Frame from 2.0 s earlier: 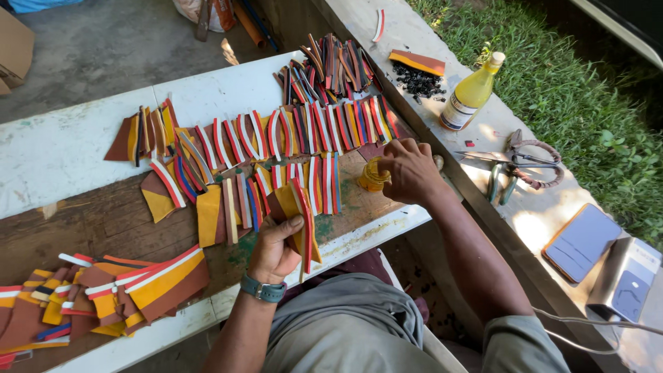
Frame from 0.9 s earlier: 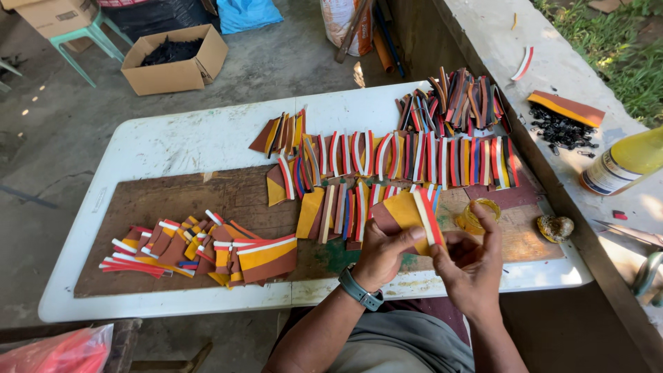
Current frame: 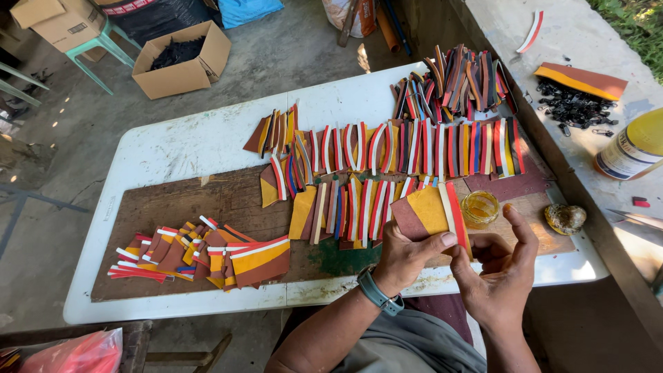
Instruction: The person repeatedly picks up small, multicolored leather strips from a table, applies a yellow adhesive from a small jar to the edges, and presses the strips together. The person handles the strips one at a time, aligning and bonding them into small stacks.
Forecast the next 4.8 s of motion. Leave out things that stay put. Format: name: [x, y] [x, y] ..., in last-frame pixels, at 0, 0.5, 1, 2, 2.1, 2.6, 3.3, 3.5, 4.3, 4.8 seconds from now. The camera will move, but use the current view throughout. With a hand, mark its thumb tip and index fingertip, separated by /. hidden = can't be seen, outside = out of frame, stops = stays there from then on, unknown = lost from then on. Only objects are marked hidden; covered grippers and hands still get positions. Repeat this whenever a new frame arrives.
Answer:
brown and yellow leather piece with red and white stripes: [431, 217] [396, 201] [397, 223] [384, 209] [384, 208] [395, 213] [407, 214] [395, 205] [397, 216] [393, 224]
left hand: [453, 236]/[453, 222] [404, 221]/[403, 192] [408, 247]/[412, 220] [401, 228]/[398, 206] [402, 226]/[397, 204] [413, 232]/[411, 215] [429, 244]/[429, 225] [411, 241]/[415, 217] [400, 249]/[409, 224] [395, 255]/[405, 229]
right hand: [454, 247]/[508, 210] [449, 272]/[473, 223] [442, 301]/[429, 256] [425, 265]/[455, 223] [425, 263]/[456, 222] [432, 259]/[463, 220] [443, 253]/[486, 217] [435, 264]/[468, 218] [421, 302]/[422, 250] [418, 309]/[421, 263]

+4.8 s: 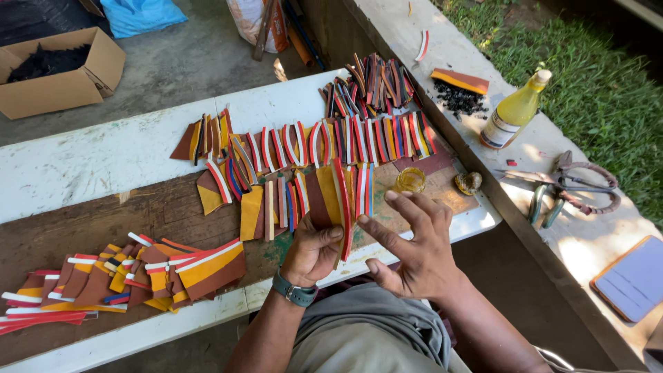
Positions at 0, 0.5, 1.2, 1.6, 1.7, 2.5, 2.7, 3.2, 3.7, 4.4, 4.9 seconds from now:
brown and yellow leather piece with red and white stripes: [331, 200] [332, 202] [324, 199] [321, 198] [313, 197] [322, 211] [326, 216] [325, 212] [318, 222] [340, 217] [349, 229]
left hand: [336, 227]/[342, 204] [333, 225]/[332, 205] [329, 220]/[328, 203] [326, 218]/[326, 201] [324, 217]/[323, 196] [327, 240]/[334, 217] [328, 242]/[338, 223] [334, 243]/[333, 209] [329, 253]/[329, 218] [354, 238]/[345, 218] [358, 235]/[352, 225]
right hand: [363, 261]/[361, 221] [410, 219]/[409, 197] [409, 200]/[408, 182] [406, 200]/[408, 181] [398, 219]/[396, 182] [371, 244]/[363, 204] [364, 265]/[349, 227] [370, 275]/[349, 229] [372, 228]/[370, 170] [358, 228]/[377, 176] [366, 251]/[377, 194]

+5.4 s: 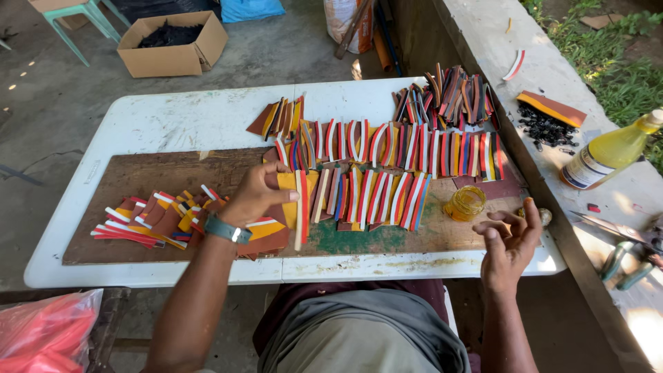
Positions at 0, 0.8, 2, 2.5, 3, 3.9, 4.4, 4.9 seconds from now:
brown and yellow leather piece with black stripe: [262, 120] [262, 120] [259, 113] [260, 110] [261, 113] [296, 111] [422, 209] [404, 200]
left hand: [296, 196]/[294, 180] [308, 196]/[289, 181] [256, 133]/[257, 135] [268, 138]/[256, 131] [261, 136]/[258, 131] [280, 120]/[284, 110] [400, 214]/[402, 207] [395, 204]/[396, 196]
right hand: [490, 229]/[527, 200] [493, 227]/[513, 206] [479, 225]/[503, 207] [477, 226]/[500, 207] [475, 226]/[500, 210] [497, 231]/[517, 221] [415, 237]/[440, 199] [404, 219]/[431, 187]

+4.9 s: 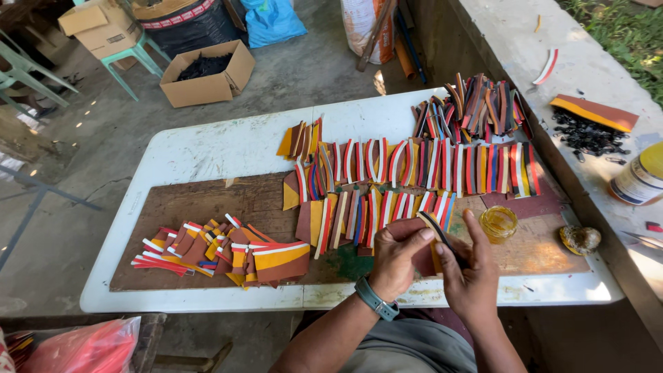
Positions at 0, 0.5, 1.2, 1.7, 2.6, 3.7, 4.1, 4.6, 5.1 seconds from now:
brown and yellow leather piece with black stripe: [431, 245] [408, 231] [396, 254] [397, 257] [398, 261] [393, 268] [391, 268] [389, 266] [387, 263]
left hand: [428, 233]/[429, 224] [410, 226]/[411, 215] [401, 244]/[403, 238] [408, 247]/[409, 240] [404, 244]/[409, 236] [398, 251]/[406, 247] [398, 247]/[404, 239] [392, 248]/[398, 240] [390, 246]/[393, 238]
right hand: [439, 249]/[470, 213] [434, 255]/[477, 219] [509, 248]/[511, 219] [505, 251]/[507, 221] [481, 302]/[465, 249] [432, 289]/[430, 243] [422, 303]/[418, 258] [429, 289]/[428, 248] [515, 237]/[517, 222]

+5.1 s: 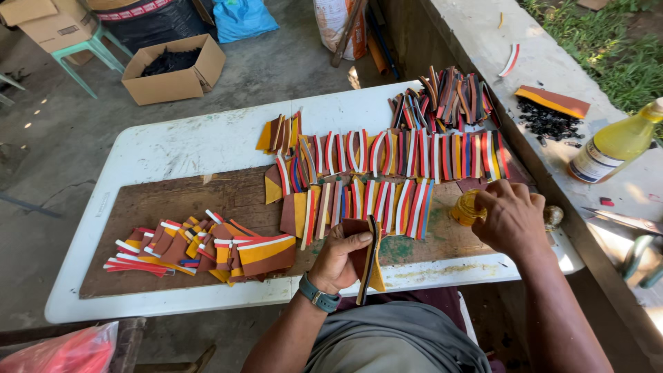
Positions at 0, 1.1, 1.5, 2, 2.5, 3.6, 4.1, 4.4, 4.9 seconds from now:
brown and yellow leather piece with black stripe: [365, 252] [357, 220] [366, 216] [368, 232] [363, 228] [362, 228] [367, 222] [357, 223] [359, 221]
left hand: [366, 236]/[370, 228] [359, 210]/[361, 201] [375, 220]/[371, 208] [371, 233]/[374, 215] [367, 229]/[370, 212] [368, 226]/[365, 210] [379, 234]/[378, 218] [366, 234]/[363, 213] [367, 233]/[367, 216]
right hand: [479, 220]/[479, 206] [385, 238]/[406, 198] [390, 236]/[416, 197] [403, 276]/[393, 231] [401, 282]/[388, 246] [391, 268]/[413, 214] [397, 257]/[416, 211] [481, 222]/[483, 198] [479, 223]/[484, 210]

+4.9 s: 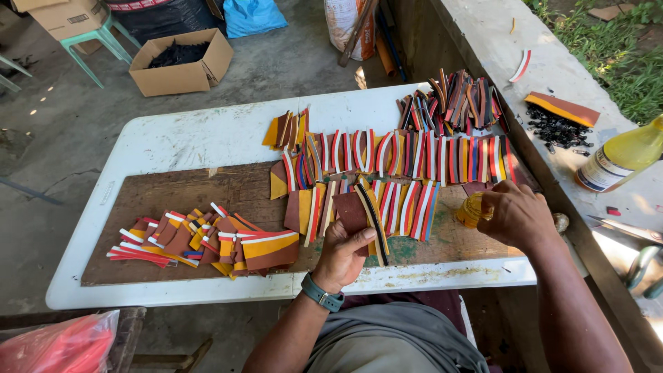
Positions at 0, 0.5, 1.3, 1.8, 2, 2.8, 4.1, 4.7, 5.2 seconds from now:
brown and yellow leather piece with black stripe: [362, 219] [368, 215] [368, 216] [369, 220] [363, 219] [374, 221] [372, 223] [367, 217] [376, 234]
left hand: [370, 231]/[370, 214] [375, 226]/[380, 211] [373, 231]/[379, 219] [369, 234]/[374, 218] [365, 236]/[369, 219] [376, 232]/[381, 217] [379, 238]/[386, 224] [377, 233]/[380, 216] [378, 251]/[384, 233]
right hand: [481, 226]/[486, 213] [470, 259]/[452, 212] [410, 307]/[388, 260] [401, 296]/[391, 262] [463, 242]/[462, 216] [455, 265]/[446, 218] [415, 295]/[401, 256] [409, 300]/[398, 261] [407, 275]/[398, 233]

